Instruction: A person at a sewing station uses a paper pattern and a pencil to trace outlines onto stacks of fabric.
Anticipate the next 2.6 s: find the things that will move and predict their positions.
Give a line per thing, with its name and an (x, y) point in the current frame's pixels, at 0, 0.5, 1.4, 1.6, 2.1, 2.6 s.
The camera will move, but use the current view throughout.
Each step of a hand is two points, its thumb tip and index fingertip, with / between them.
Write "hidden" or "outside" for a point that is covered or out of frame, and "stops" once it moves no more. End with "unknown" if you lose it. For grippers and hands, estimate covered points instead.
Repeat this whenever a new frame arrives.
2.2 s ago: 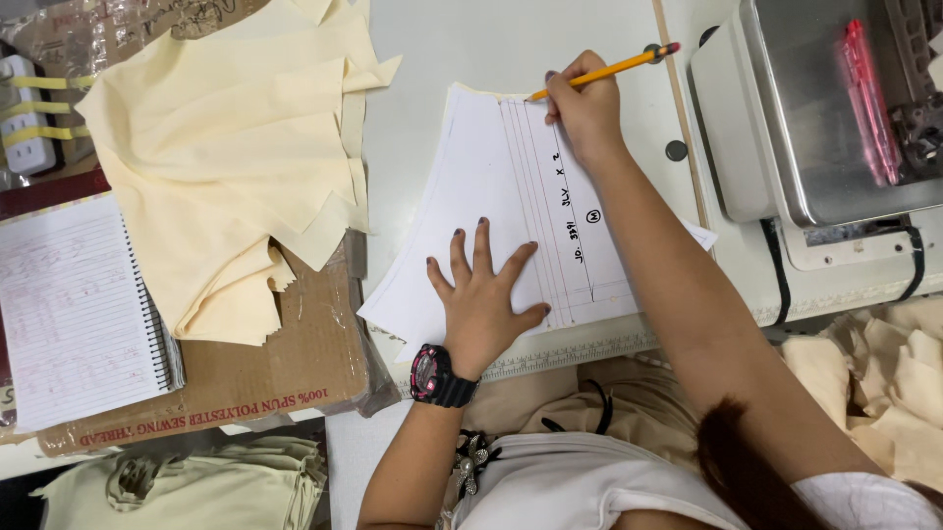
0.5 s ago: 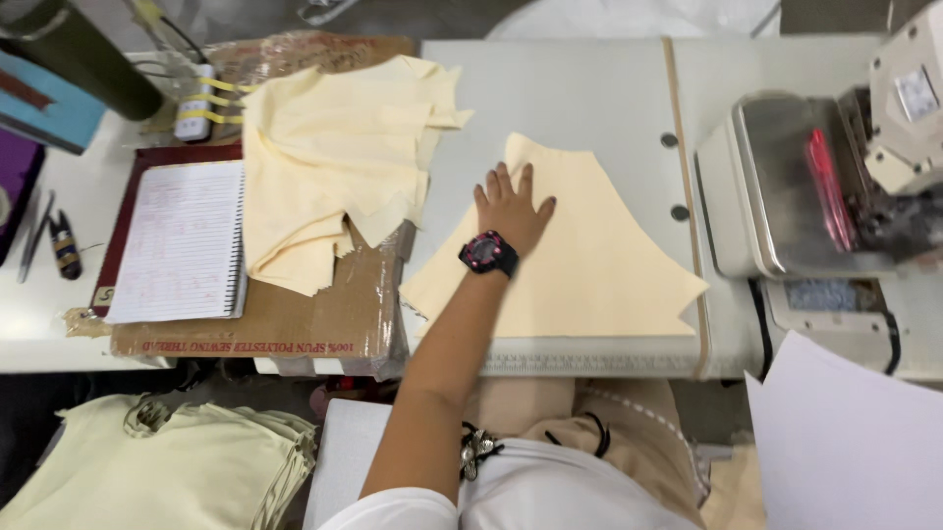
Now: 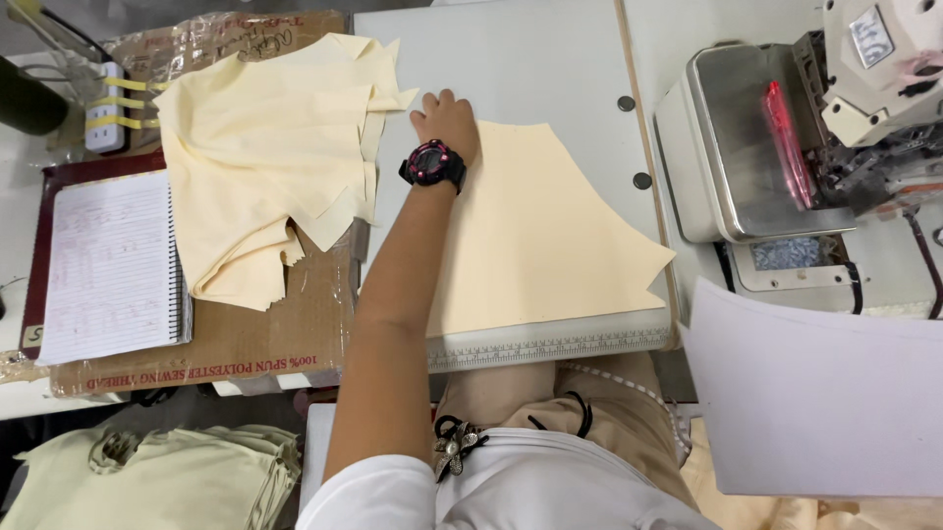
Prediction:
yellow pencil: hidden hidden (592, 191) (636, 222) (701, 350) (687, 345)
pale yellow fabric piece: (533, 238) (447, 189) (283, 176) stops
left hand: (455, 124)/(465, 118) (357, 65)/(349, 12) (436, 338)/(427, 251) (432, 367)/(426, 266) (420, 367)/(411, 278) (422, 366)/(403, 284)

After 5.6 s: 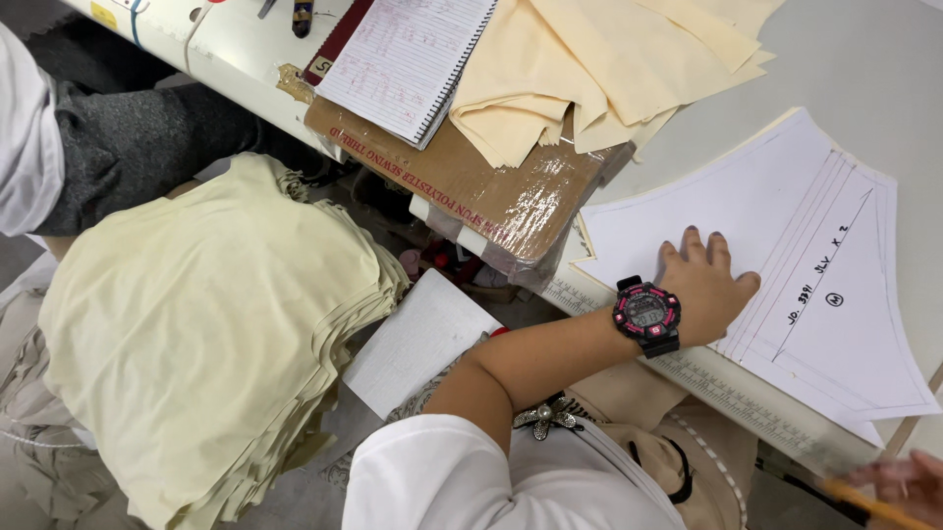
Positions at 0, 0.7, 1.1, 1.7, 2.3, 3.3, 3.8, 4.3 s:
yellow pencil: (880, 508) (826, 367) (835, 378) (795, 386) (842, 399) outside outside (906, 249)
left hand: (714, 334)/(740, 287) (724, 340)/(751, 287) (715, 341)/(748, 291) (712, 338)/(747, 289) (710, 338)/(747, 287) (810, 241)/(827, 198) (818, 239)/(838, 195) (797, 150)/(810, 119)
right hand: (915, 495)/(899, 436) (799, 357)/(810, 355) (754, 350)/(768, 360) (738, 365)/(741, 369) (769, 369)/(772, 381) (884, 133)/(892, 153) (917, 145)/(924, 164) (888, 236)/(892, 228)

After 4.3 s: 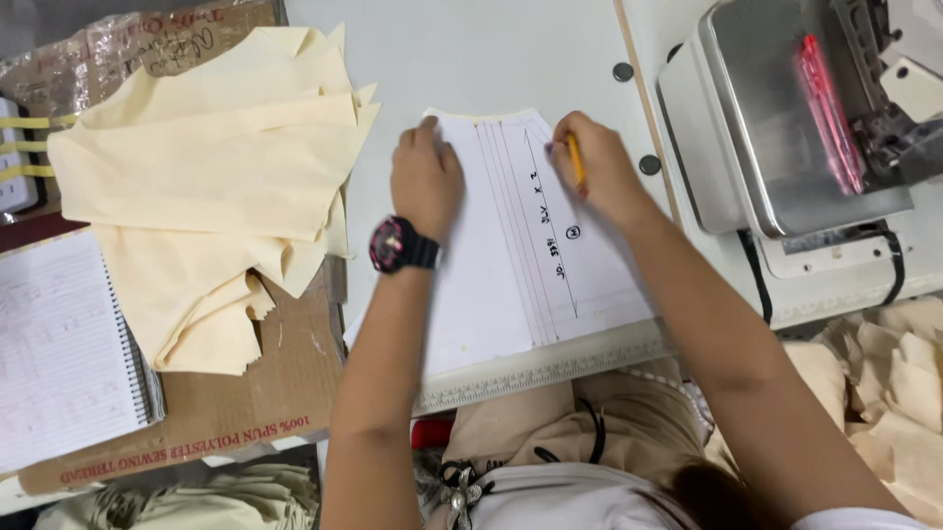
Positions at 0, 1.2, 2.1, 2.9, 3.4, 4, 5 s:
yellow pencil: (576, 162) (571, 158) (673, 315) (679, 340) (635, 320) (606, 356) (564, 103)
pale yellow fabric piece: (479, 113) hidden (246, 240) stops
right hand: (558, 163)/(556, 154) (576, 150)/(569, 158) (647, 298)/(662, 303) (649, 320)/(663, 324) (565, 334)/(569, 328) (549, 358)/(557, 362) (506, 108)/(525, 112)

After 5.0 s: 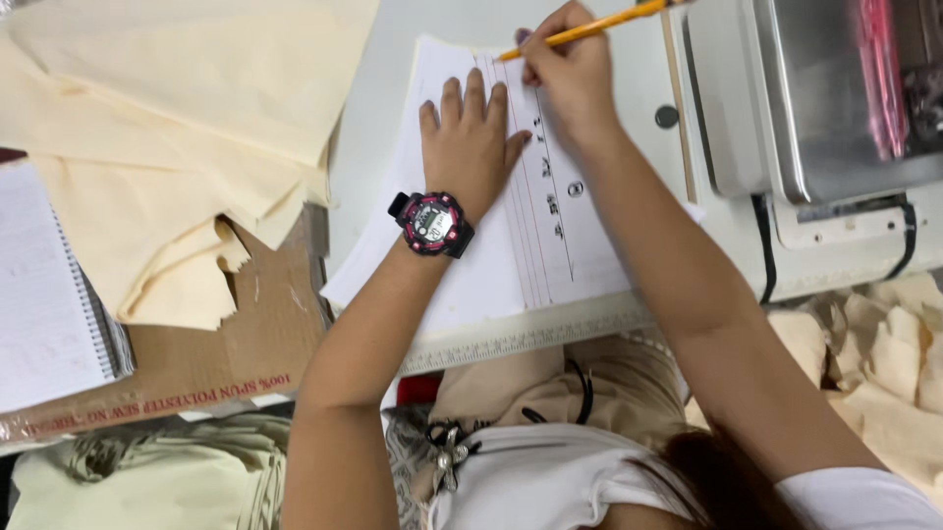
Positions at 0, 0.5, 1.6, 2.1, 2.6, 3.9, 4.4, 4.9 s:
white paper sleeve pattern: (504, 206) (504, 206) (523, 187) (608, 264) (505, 204) (504, 202) (506, 193) (505, 202)
yellow pencil: (586, 29) (543, 24) (619, 120) (776, 234) (601, 112) (698, 312) (695, 308) (660, 299)
pale yellow fabric piece: hidden hidden (440, 65) (451, 171) hidden (220, 170) stops
left hand: (529, 139)/(500, 89) (523, 127)/(495, 86) (421, 58)/(409, 7) (395, 46)/(402, 28) unknown
right hand: (520, 33)/(542, 38) (487, 45)/(500, 46) (628, 105)/(609, 86) (736, 212)/(738, 200) (600, 104)/(577, 87) (662, 285)/(684, 288) (667, 278)/(679, 283) (589, 302)/(576, 291)

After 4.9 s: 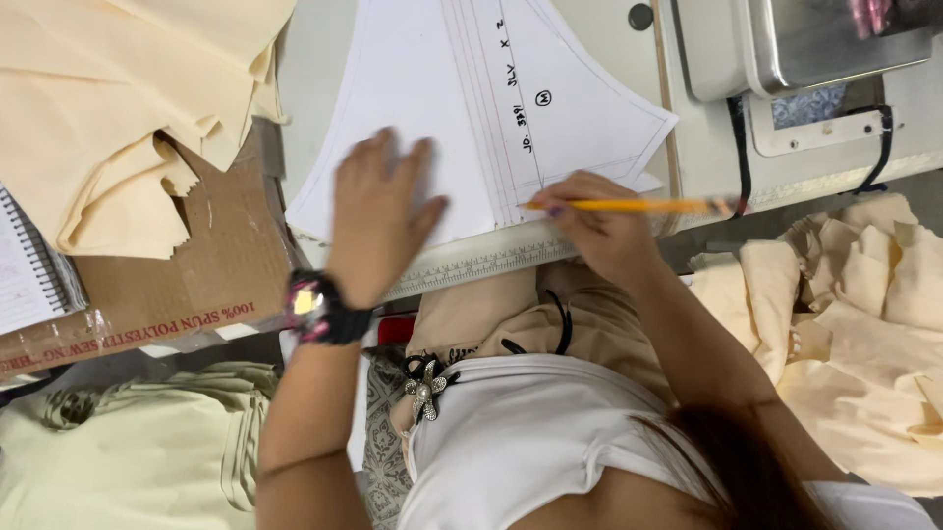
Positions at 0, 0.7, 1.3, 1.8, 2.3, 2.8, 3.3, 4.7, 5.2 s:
white paper sleeve pattern: (471, 115) (471, 115) (471, 115) (471, 115) (471, 115) (471, 115) (494, 95) (518, 166) (522, 165)
yellow pencil: (631, 205) (581, 231) (616, 194) outside outside outside (593, 6) (631, 76) (622, 88)
left hand: (439, 209)/(421, 151) (488, 218)/(467, 149) (488, 219)/(479, 148) (490, 73)/(464, 14) (492, 83)/(466, 19) (492, 80)/(463, 13) outside unknown
right hand: (559, 212)/(546, 203) (520, 235)/(525, 236) (545, 215)/(542, 215) outside outside outside outside (632, 72)/(622, 51) (631, 69)/(615, 57)

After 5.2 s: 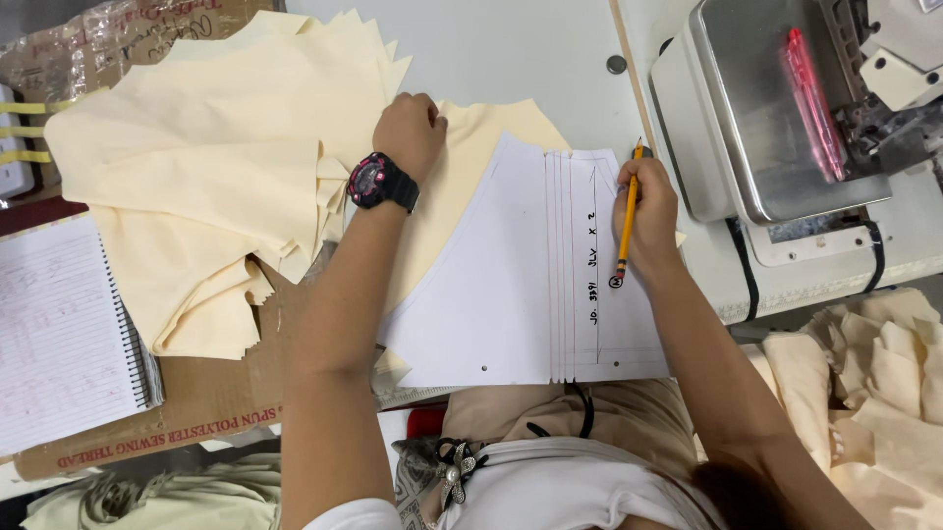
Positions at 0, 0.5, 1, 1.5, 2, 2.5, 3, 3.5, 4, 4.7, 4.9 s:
white paper sleeve pattern: (545, 277) (497, 236) (496, 228) (502, 231) (500, 239) stops
yellow pencil: (629, 213) (571, 150) (670, 297) (683, 328) (687, 330) (725, 339) (606, 287) (617, 286) (621, 300) (544, 70) (531, 67)
left hand: (445, 115)/(439, 122) (422, 134)/(410, 111) (436, 377)/(407, 275) (432, 374)/(398, 278) (411, 361)/(379, 277) (411, 314)/(396, 272) (518, 323)/(493, 265) (517, 323)/(498, 264) (516, 324)/(505, 264) (523, 213)/(497, 160) (524, 216)/(495, 158)
right hand: (636, 198)/(621, 190) (580, 141)/(566, 133) (647, 271)/(661, 271) (657, 304)/(664, 305) (663, 300)/(669, 304) (687, 303)/(678, 275) (549, 312)/(559, 313) (560, 324)/(566, 322) (563, 320)/(571, 321) (485, 87)/(499, 93) (478, 89)/(491, 96)

